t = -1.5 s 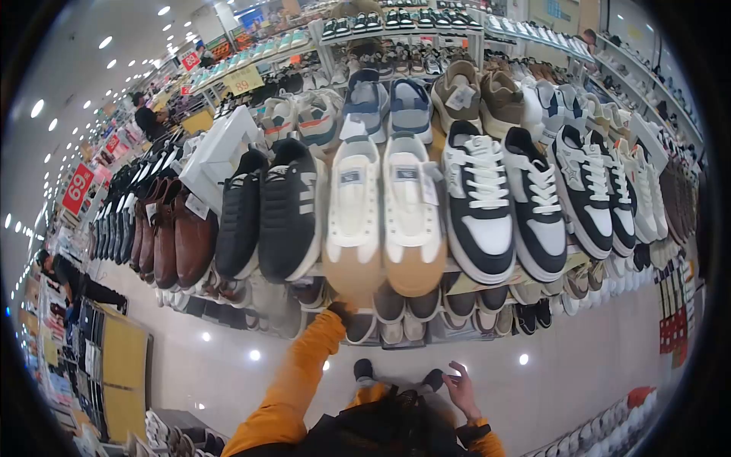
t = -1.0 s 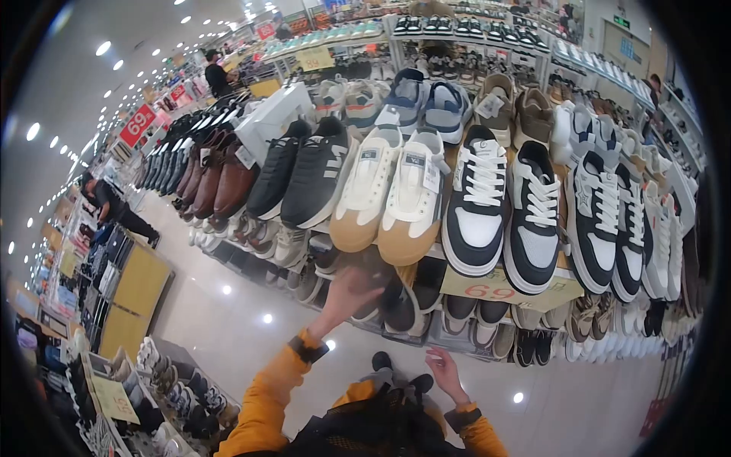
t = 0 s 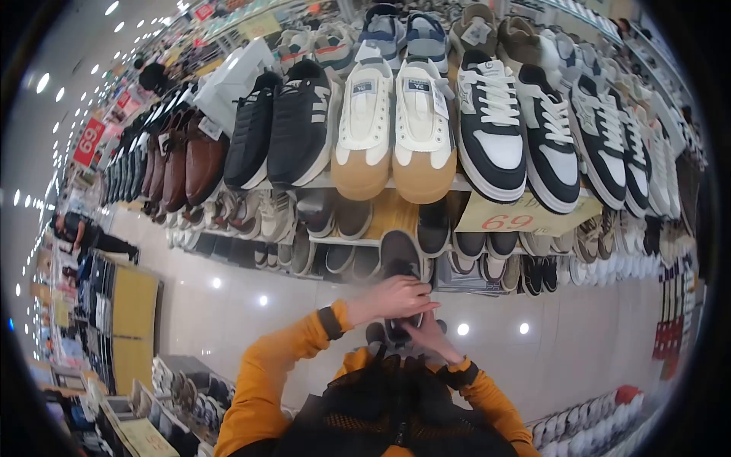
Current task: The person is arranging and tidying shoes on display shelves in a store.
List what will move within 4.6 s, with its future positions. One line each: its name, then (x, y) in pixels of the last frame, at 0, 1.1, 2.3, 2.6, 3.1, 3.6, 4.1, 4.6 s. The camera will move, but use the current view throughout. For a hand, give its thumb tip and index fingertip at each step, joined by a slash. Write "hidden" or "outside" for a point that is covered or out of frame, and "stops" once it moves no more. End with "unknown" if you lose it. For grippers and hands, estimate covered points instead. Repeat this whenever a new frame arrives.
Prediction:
dark grey sneaker with red heel mark: (401, 270) (391, 224) stops
black sneaker with pale sole: (468, 242) (468, 242) (468, 242) (465, 248) (437, 315) (474, 298) (481, 250) (466, 234)
left hand: (426, 311)/(414, 306) (350, 313)/(356, 307) (471, 237)/(469, 233) (465, 248)/(457, 241) (419, 332)/(408, 313) (455, 278)/(448, 263) (411, 272)/(423, 270) (347, 294)/(360, 294)
right hand: (398, 332)/(422, 301) (416, 305)/(418, 301) (529, 306)/(520, 307) (520, 287)/(508, 289) (502, 294)/(491, 284) (514, 325)/(513, 300) (484, 282)/(477, 281) (446, 259)/(463, 231)

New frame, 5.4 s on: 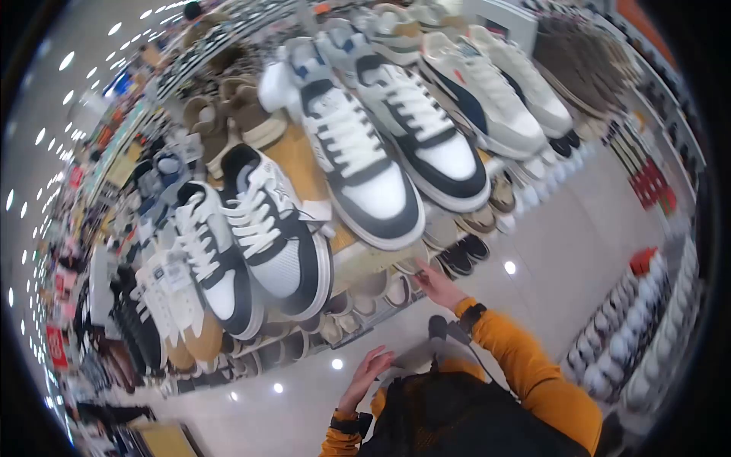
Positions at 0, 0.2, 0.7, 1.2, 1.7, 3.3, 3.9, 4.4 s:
grey-beige sneaker with dark heel: (411, 262) (411, 260) (414, 259) (452, 331) (469, 391) (404, 259) (412, 248) (411, 240)
tan patterned chunky sneaker: (480, 217) (480, 217) (480, 217) (480, 217) (480, 217) (480, 217) (477, 217) (491, 206)
left hand: (384, 360)/(385, 347) (388, 358)/(388, 345) (397, 369)/(398, 358) (393, 403)/(398, 389) (426, 392)/(409, 371) (411, 268)/(390, 262) (408, 259)/(407, 258) (472, 297)/(460, 288)
right hand: (416, 270)/(416, 270) (416, 260)/(417, 258) (425, 265)/(426, 259) (482, 359)/(486, 340) (514, 381)/(509, 368) (484, 242)/(476, 249) (491, 218)/(481, 224) (523, 231)/(514, 234)

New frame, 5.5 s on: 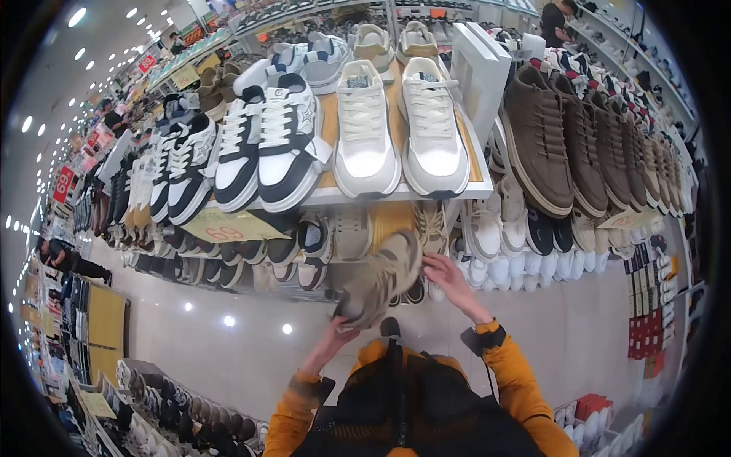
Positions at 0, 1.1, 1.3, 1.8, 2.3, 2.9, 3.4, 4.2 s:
tan patterned chunky sneaker: (378, 280) (390, 248) (417, 237) stops
all-white lace-up sneaker: (484, 228) (487, 221) (502, 239) (536, 287) (530, 317) (487, 248) (495, 244) (484, 235)
left hand: (344, 319)/(351, 316) (383, 269)/(384, 265) (414, 289)/(418, 288) (498, 289)/(475, 281) (489, 341)/(482, 326) (493, 272)/(488, 268) (498, 253)/(490, 251) (492, 289)/(495, 287)
right hand: (430, 273)/(431, 259) (487, 245)/(478, 252) (508, 248)/(501, 252) (562, 305)/(553, 304) (565, 309)/(555, 304) (561, 298)/(549, 301) (558, 302)/(546, 307) (547, 245)/(534, 246)

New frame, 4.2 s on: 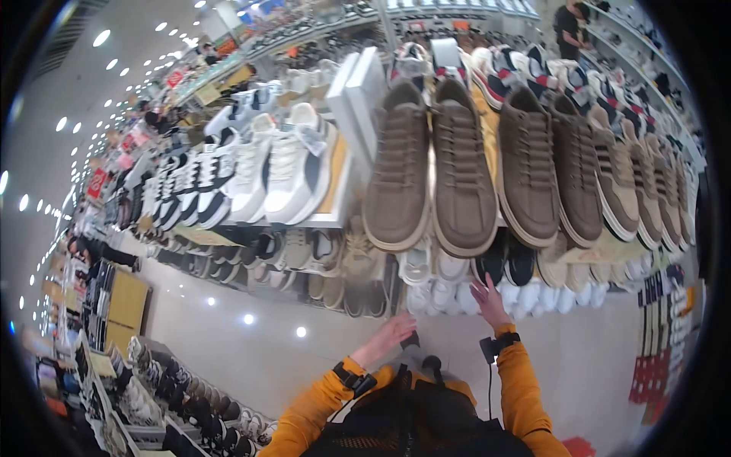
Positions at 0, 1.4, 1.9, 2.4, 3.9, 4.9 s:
black sneaker with white side logo: (490, 262) (469, 353) (469, 291) (479, 268) (500, 258) (500, 258)
cream sneaker with maroon and navy trim: (553, 267) (553, 267) (553, 267) (553, 267) (555, 267) (572, 341)
left hand: (397, 314)/(408, 313) (424, 334)/(430, 320) (422, 322)/(431, 319) (465, 279)/(472, 284) (513, 316)/(512, 314) (540, 342)/(533, 331)
right hand: (488, 276)/(480, 275) (503, 377)/(500, 378) (517, 285)/(510, 287) (503, 314)/(499, 313) (556, 274)/(546, 276) (595, 346)/(591, 341)

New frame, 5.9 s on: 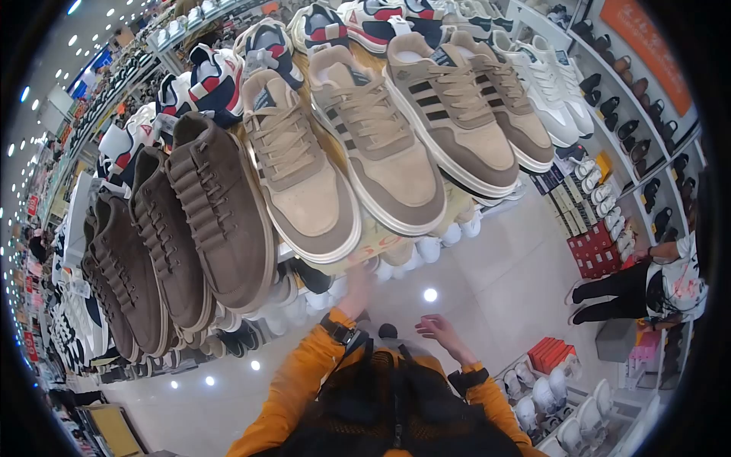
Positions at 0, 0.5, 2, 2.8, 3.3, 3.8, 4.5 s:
cream sneaker with maroon and navy trim: (360, 270) hidden hidden (409, 244) stops
cream sneaker with maroon and navy trim: (433, 245) (434, 255) (507, 273) (443, 230) (427, 209) (436, 215) (436, 215)
white-grey sneaker with orange heel: hidden hidden (494, 180) (494, 180) (494, 180) (494, 180) (518, 190)
left hand: (363, 260)/(359, 254) (342, 282)/(343, 276) (478, 274)/(455, 273) (442, 260)/(437, 259) (430, 219)/(416, 225) (452, 272)/(460, 273) (464, 264)/(470, 268)
right hand: (422, 319)/(419, 317) (429, 241)/(426, 233) (533, 274)/(522, 278) (513, 233)/(498, 251) (521, 255)/(512, 264) (494, 196)/(488, 203) (532, 204)/(532, 207)

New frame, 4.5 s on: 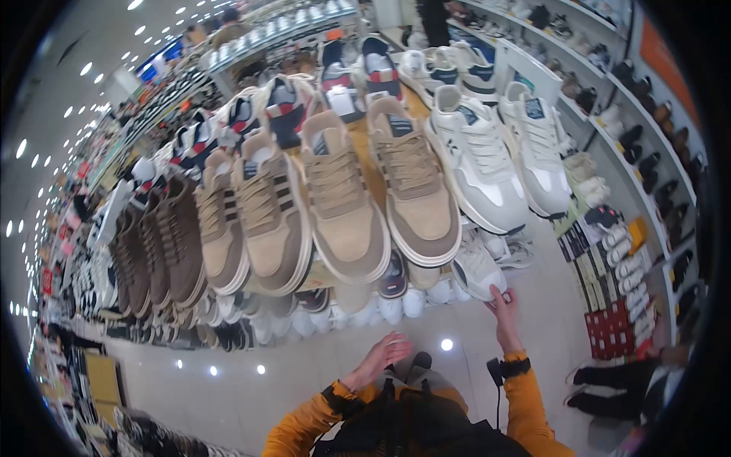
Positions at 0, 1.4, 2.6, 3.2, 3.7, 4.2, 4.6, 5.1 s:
white-grey sneaker with orange heel: (479, 270) (473, 290) (475, 263) (467, 257) stops
left hand: (392, 333)/(406, 337) (460, 333)/(454, 321) (468, 271)/(463, 262) (469, 258)/(448, 261) (502, 279)/(491, 261) (510, 218)/(507, 225) (528, 288)/(506, 284) (537, 239)/(517, 180)
right hand: (495, 287)/(499, 289) (517, 299)/(511, 299) (487, 272)/(474, 285) (479, 276)/(468, 281) (545, 272)/(530, 276) (561, 199)/(528, 232) (579, 217)/(560, 248) (559, 220)/(563, 180)

